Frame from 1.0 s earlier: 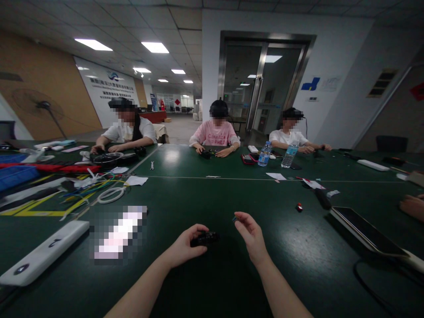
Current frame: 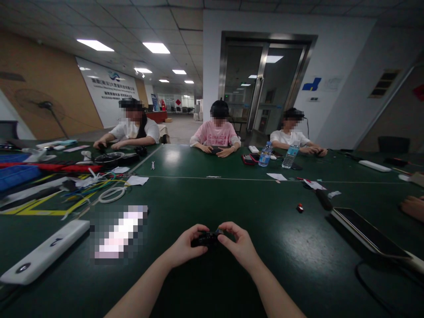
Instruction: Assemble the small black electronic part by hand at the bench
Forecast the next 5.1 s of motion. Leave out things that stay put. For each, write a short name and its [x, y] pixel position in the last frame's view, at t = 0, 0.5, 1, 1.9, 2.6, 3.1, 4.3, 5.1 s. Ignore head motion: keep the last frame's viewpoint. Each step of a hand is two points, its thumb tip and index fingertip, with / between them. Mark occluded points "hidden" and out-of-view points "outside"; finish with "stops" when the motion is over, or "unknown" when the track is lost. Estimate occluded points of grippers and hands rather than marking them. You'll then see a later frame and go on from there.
small metallic electronic component: [217, 234] [211, 241] stops
right hand: [219, 236]/[218, 230] [212, 247]/[210, 238] stops

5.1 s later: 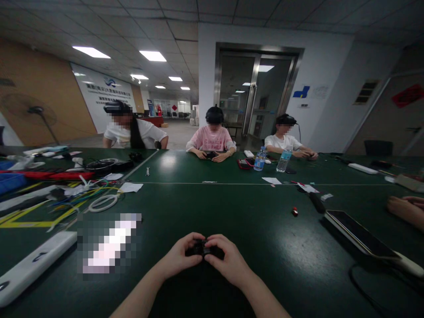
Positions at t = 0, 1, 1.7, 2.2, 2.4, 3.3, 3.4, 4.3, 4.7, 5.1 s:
small metallic electronic component: [207, 251] [220, 233] [230, 226] [233, 225] [233, 225] [216, 238] [211, 242] [206, 251] stops
right hand: [207, 258]/[205, 248] [220, 238]/[218, 229] [230, 229]/[229, 221] [233, 227]/[232, 220] [232, 228]/[232, 221] [216, 241]/[214, 234] [211, 247]/[209, 240] [208, 257]/[204, 248] [210, 254]/[204, 247] [210, 253]/[204, 245]

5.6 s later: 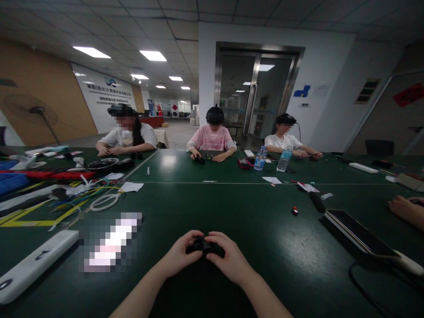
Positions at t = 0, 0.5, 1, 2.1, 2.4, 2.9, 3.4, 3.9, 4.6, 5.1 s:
small metallic electronic component: [207, 250] [207, 251] [207, 252] [206, 251] [205, 252] [206, 252] [206, 252] [205, 248] [214, 238] [222, 232]
right hand: [210, 257]/[205, 240] [211, 260]/[206, 241] [211, 260]/[207, 244] [209, 259]/[206, 247] [207, 259]/[205, 249] [206, 259]/[204, 250] [206, 258]/[204, 250] [207, 255]/[204, 246] [214, 244]/[213, 232] [222, 236]/[221, 225]

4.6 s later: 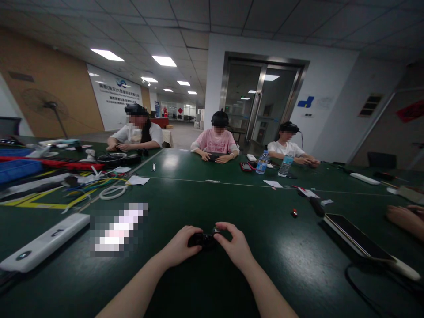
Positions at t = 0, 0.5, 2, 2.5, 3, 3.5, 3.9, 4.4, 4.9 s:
small metallic electronic component: [216, 231] [225, 225] [206, 244] stops
right hand: [217, 235]/[215, 225] [225, 229]/[223, 219] [206, 251]/[204, 243] [207, 252]/[205, 239] stops

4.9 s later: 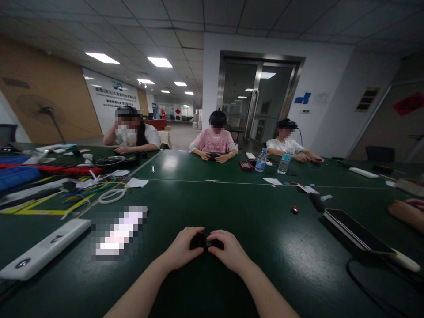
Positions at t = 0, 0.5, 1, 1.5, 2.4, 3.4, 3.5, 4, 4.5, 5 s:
small metallic electronic component: [209, 244] [209, 243] [209, 243] [208, 243] [208, 243] [217, 231] [221, 228] [232, 221] [231, 222] [213, 237]
right hand: [210, 249]/[206, 241] [210, 249]/[207, 240] [210, 250]/[207, 241] [210, 250]/[207, 241] [209, 249]/[207, 241] [219, 234]/[217, 226] [221, 232]/[219, 224] [232, 224]/[231, 218] [230, 227]/[230, 219] [214, 241]/[212, 233]

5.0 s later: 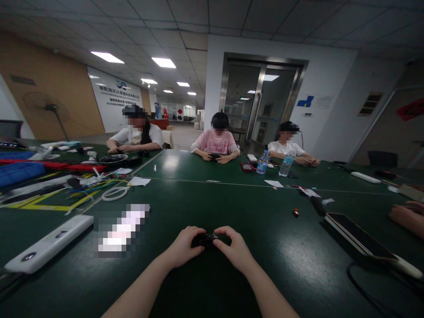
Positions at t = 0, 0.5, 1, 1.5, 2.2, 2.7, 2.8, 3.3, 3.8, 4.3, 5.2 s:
left hand: [202, 249]/[207, 234] [203, 249]/[207, 234] [202, 249]/[207, 234] [202, 248]/[207, 234] [203, 248]/[207, 232] [203, 247]/[206, 233] [203, 246]/[207, 229] [207, 243]/[205, 218] [207, 246]/[208, 227] [209, 247]/[209, 231] [207, 246]/[208, 230]
right hand: [216, 240]/[214, 233] [210, 248]/[208, 240] [211, 249]/[207, 241] [211, 250]/[208, 238] [211, 250]/[207, 236] [214, 245]/[212, 231] [214, 245]/[212, 230] [215, 242]/[213, 229] [214, 243]/[213, 229] [213, 244]/[210, 236] [212, 243]/[211, 236]

